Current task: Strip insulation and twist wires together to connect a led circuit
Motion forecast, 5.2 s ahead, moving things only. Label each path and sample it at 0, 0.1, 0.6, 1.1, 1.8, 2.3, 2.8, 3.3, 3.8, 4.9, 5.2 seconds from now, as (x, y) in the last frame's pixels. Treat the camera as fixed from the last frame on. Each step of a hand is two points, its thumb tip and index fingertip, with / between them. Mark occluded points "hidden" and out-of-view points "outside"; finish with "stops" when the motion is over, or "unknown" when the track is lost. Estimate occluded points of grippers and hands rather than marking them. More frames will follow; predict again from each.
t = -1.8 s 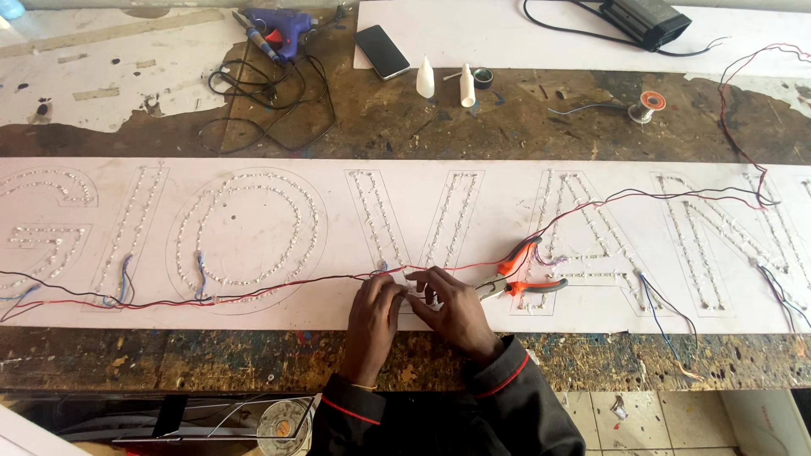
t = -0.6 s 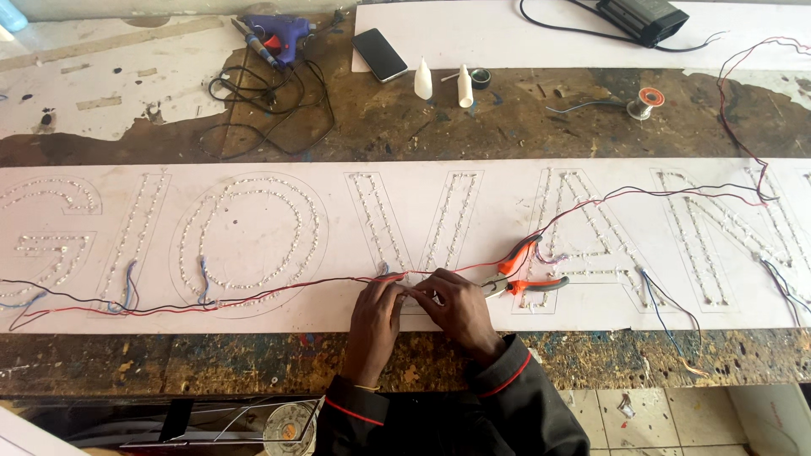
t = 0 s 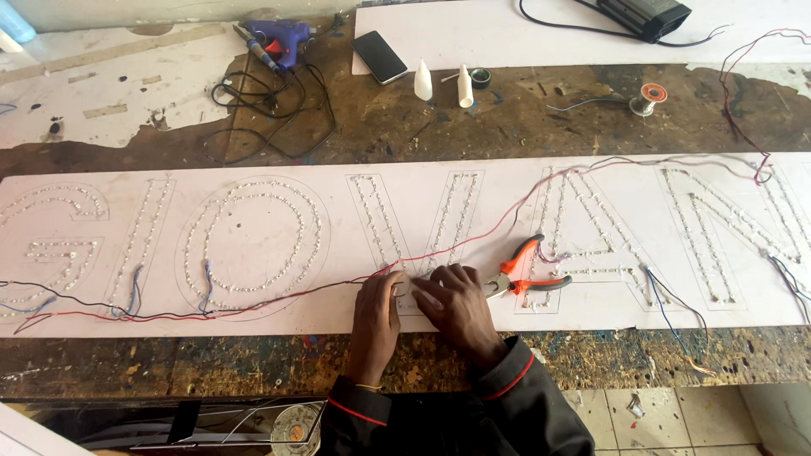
left hand: (396, 293)/(405, 275) (394, 294)/(403, 274) (393, 294)/(405, 280) (398, 297)/(404, 283) (410, 296)/(408, 285) (412, 293)/(409, 292) (412, 295)/(413, 295) (405, 289)/(407, 292) stops
right hand: (412, 293)/(416, 286) (411, 299)/(415, 283) (400, 323)/(404, 321) (406, 295)/(404, 290) (409, 287)/(411, 287) (409, 282)/(410, 277) (408, 281)/(412, 277) (417, 293)/(415, 285) (419, 289)/(418, 293) (417, 282)/(415, 288) (416, 277)/(418, 281)

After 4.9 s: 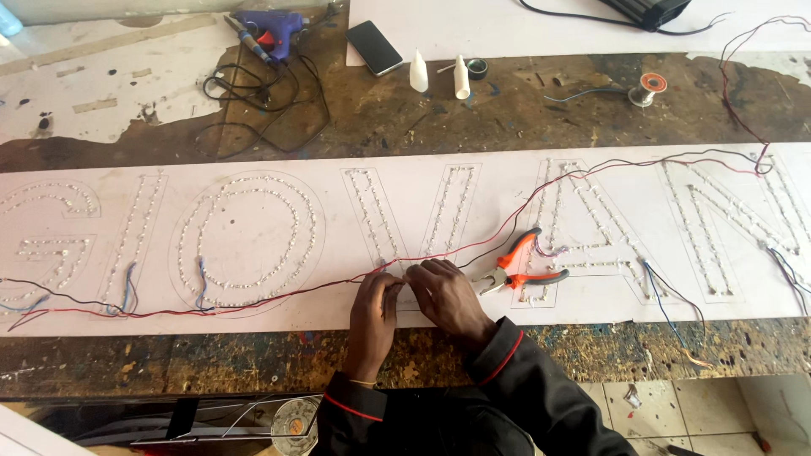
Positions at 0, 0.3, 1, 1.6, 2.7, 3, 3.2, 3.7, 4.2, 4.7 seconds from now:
right hand: (412, 279)/(410, 285) (411, 274)/(413, 278) (412, 275)/(412, 269) (403, 296)/(415, 290) (410, 278)/(410, 273) (413, 274)/(411, 269) (415, 275)/(417, 266) (408, 298)/(411, 283) (409, 287)/(407, 290) (408, 273)/(408, 269)

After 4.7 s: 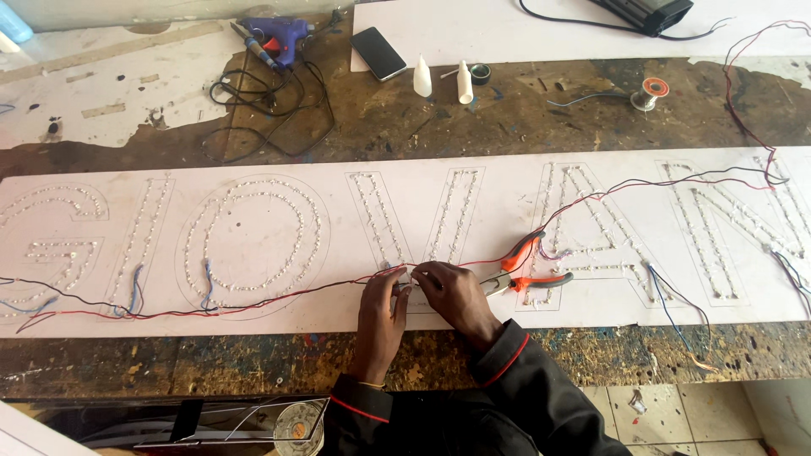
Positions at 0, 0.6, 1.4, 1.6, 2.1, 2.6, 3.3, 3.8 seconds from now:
left hand: (407, 286)/(408, 269) (399, 287)/(408, 288) (400, 285)/(409, 287) (406, 290)/(409, 289) (403, 287)/(412, 283) (398, 286)/(406, 294) (399, 284)/(408, 288) (406, 287)/(409, 284)
right hand: (413, 275)/(412, 270) (411, 298)/(415, 285) (417, 289)/(416, 292) (416, 281)/(415, 282) (418, 278)/(414, 272) (408, 297)/(412, 283) (411, 286)/(412, 287) (419, 278)/(419, 276)

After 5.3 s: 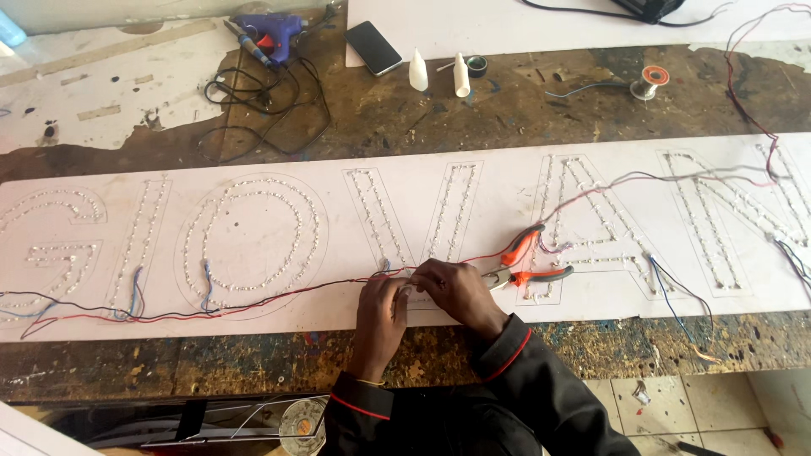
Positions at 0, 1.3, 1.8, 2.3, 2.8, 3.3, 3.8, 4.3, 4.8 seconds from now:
right hand: (415, 280)/(418, 278) (413, 292)/(410, 293) (411, 280)/(412, 276) (418, 275)/(412, 269) (422, 291)/(414, 279) (409, 292)/(411, 293) (413, 281)/(413, 279) (416, 281)/(414, 275) (408, 279)/(407, 279)

